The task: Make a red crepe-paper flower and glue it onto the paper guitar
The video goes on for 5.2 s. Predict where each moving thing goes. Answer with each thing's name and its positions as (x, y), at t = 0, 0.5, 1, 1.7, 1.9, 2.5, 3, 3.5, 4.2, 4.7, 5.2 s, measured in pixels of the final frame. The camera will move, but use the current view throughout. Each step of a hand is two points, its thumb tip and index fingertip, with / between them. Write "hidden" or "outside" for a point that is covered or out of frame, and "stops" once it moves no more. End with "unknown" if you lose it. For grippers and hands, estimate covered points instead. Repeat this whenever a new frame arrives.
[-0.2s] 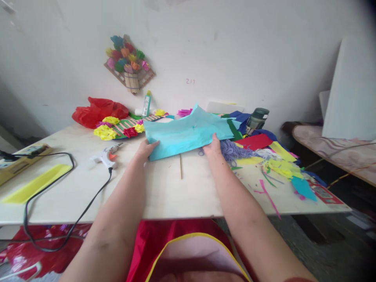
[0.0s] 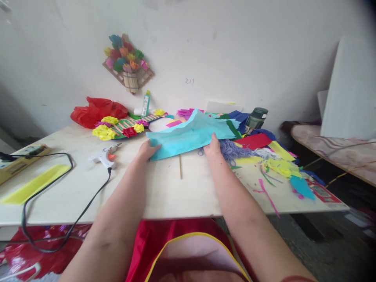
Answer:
turquoise crepe-paper sheet: (186, 136) (184, 136) (185, 132) (186, 121) (188, 123) (185, 134) (187, 136) stops
left hand: (162, 147)/(155, 145) (160, 144)/(156, 141) (166, 135)/(161, 130) (164, 137)/(165, 130) (166, 137)/(173, 129) (184, 147)/(184, 138) (177, 146)/(174, 142) (162, 144)/(156, 141) (176, 149)/(176, 142) stops
right hand: (213, 132)/(209, 127) (195, 133)/(194, 131) (195, 133)/(194, 131) (200, 129)/(199, 127) (204, 128)/(199, 126) (197, 138)/(194, 135) (197, 140)/(198, 136) (197, 140)/(199, 137) (207, 135)/(207, 133) (218, 135)/(219, 130) (213, 130)/(213, 125)

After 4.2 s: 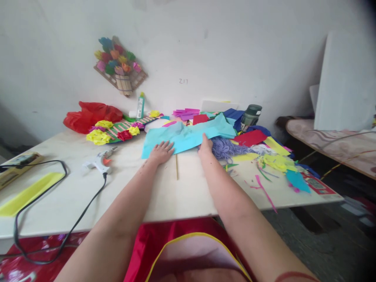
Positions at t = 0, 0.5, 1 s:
right hand: (203, 134)/(203, 132) (214, 133)/(215, 128) (208, 129)/(208, 124)

